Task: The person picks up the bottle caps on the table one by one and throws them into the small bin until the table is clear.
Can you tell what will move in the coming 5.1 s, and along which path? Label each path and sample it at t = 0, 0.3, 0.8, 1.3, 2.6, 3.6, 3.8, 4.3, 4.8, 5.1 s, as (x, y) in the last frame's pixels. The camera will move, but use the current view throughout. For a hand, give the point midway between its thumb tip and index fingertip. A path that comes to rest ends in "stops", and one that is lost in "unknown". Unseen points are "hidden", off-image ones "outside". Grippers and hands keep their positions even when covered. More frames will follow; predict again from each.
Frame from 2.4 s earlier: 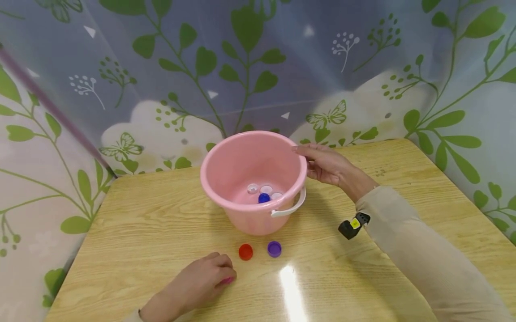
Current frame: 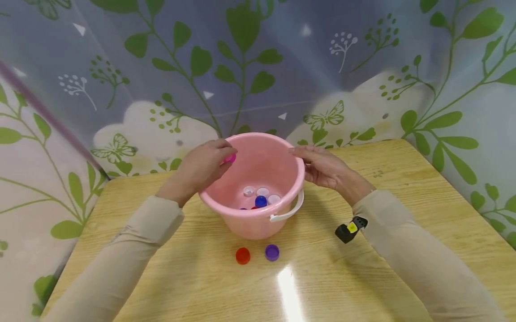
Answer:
pink bottle cap: (230, 158) (229, 160) (229, 161) (236, 205) stops
red bottle cap: (243, 256) (243, 256) (243, 256) (243, 256) (243, 256) (243, 256) (243, 256) (241, 263) (243, 266) (235, 260)
left hand: (237, 161) (236, 162) (237, 162) (235, 160) (199, 143) (226, 231) (239, 242) (251, 256) (250, 259) (248, 261)

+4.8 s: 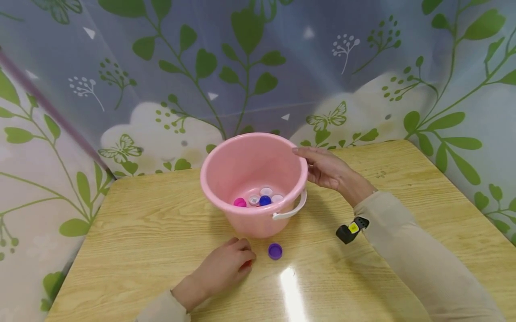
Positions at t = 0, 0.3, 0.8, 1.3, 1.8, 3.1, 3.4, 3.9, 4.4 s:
red bottle cap: (247, 264) (238, 256) (223, 244) (184, 191) (202, 159) (225, 162) (266, 187) stops
left hand: (253, 258) (252, 259) (230, 241) (195, 191) (213, 161) (232, 163) (233, 163) (231, 159) (220, 151)

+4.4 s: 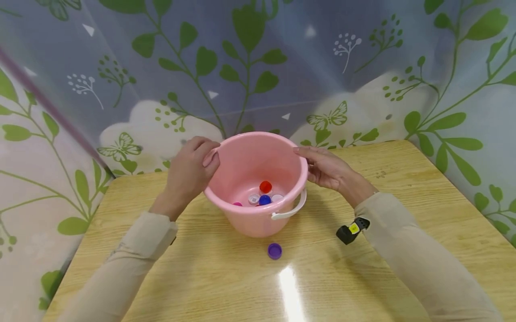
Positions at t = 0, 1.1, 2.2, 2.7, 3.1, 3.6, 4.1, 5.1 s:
purple bottle cap: (274, 250) (274, 250) (274, 250) (274, 250) (276, 249) hidden hidden (269, 230)
left hand: (220, 150) (203, 184) (249, 248) (271, 251) (282, 250) (278, 253) (277, 254) (274, 228)

